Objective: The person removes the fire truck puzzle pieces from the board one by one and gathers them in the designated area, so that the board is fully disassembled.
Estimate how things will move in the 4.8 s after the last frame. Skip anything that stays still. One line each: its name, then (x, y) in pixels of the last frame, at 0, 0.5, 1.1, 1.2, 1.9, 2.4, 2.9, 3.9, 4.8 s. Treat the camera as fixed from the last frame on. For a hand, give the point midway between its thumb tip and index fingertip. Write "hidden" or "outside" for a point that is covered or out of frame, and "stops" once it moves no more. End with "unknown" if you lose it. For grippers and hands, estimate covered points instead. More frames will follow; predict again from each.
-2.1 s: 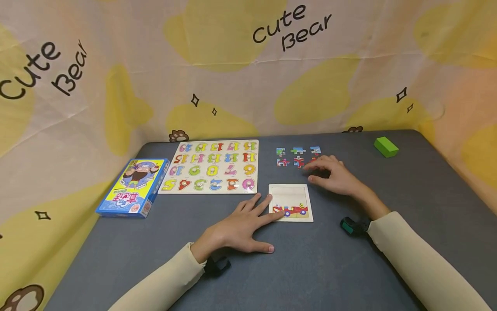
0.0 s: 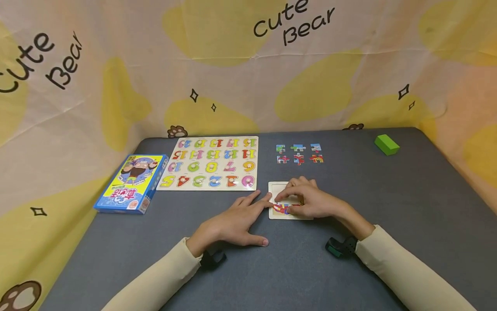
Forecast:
red and white striped corner puzzle piece: (279, 208) (282, 209) (283, 209) (283, 208) (284, 208) (283, 207) (283, 207) (293, 188) (291, 175)
right hand: (281, 206) (284, 207) (285, 208) (284, 208) (283, 210) (282, 211) (281, 211) (290, 190) (289, 176)

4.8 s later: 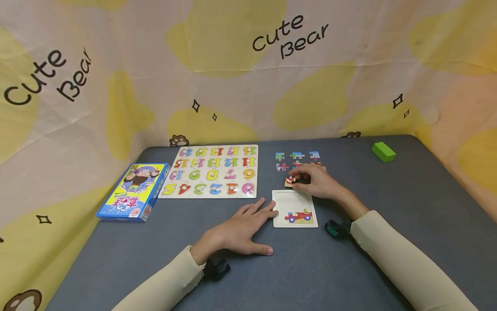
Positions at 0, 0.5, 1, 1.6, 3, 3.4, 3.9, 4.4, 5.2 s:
right hand: (288, 182) (285, 182) (286, 182) (283, 180) (288, 188) (289, 194) (287, 200) (288, 214) (293, 217)

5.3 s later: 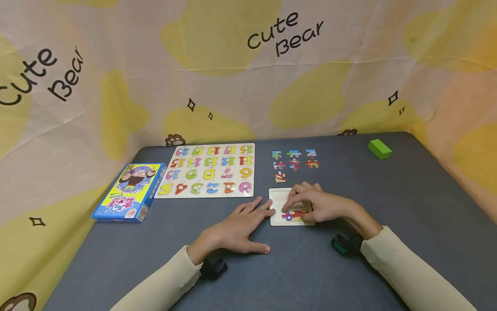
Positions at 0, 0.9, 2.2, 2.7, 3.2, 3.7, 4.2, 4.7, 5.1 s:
red truck body and wheel puzzle piece: (291, 216) (292, 215) (292, 214) (294, 205) (303, 188) (300, 178) (299, 178) stops
right hand: (290, 215) (290, 216) (287, 216) (291, 206) (300, 188) (298, 179) (296, 177) (301, 179) (300, 178)

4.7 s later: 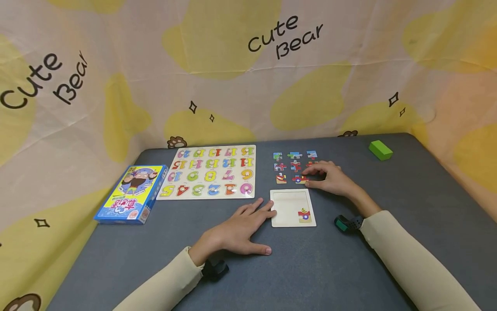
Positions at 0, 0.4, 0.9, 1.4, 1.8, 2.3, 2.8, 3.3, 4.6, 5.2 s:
right hand: (302, 180) (301, 179) (299, 177) (300, 178) (303, 184) (298, 198) (297, 213) (297, 216) stops

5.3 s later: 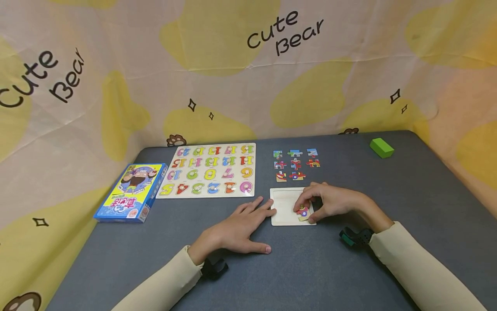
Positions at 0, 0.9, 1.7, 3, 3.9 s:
yellow corner puzzle piece with blue wheel: (304, 213) (303, 212) (311, 192) (317, 176) (316, 175)
right hand: (299, 218) (299, 217) (306, 195) (312, 179) (311, 178)

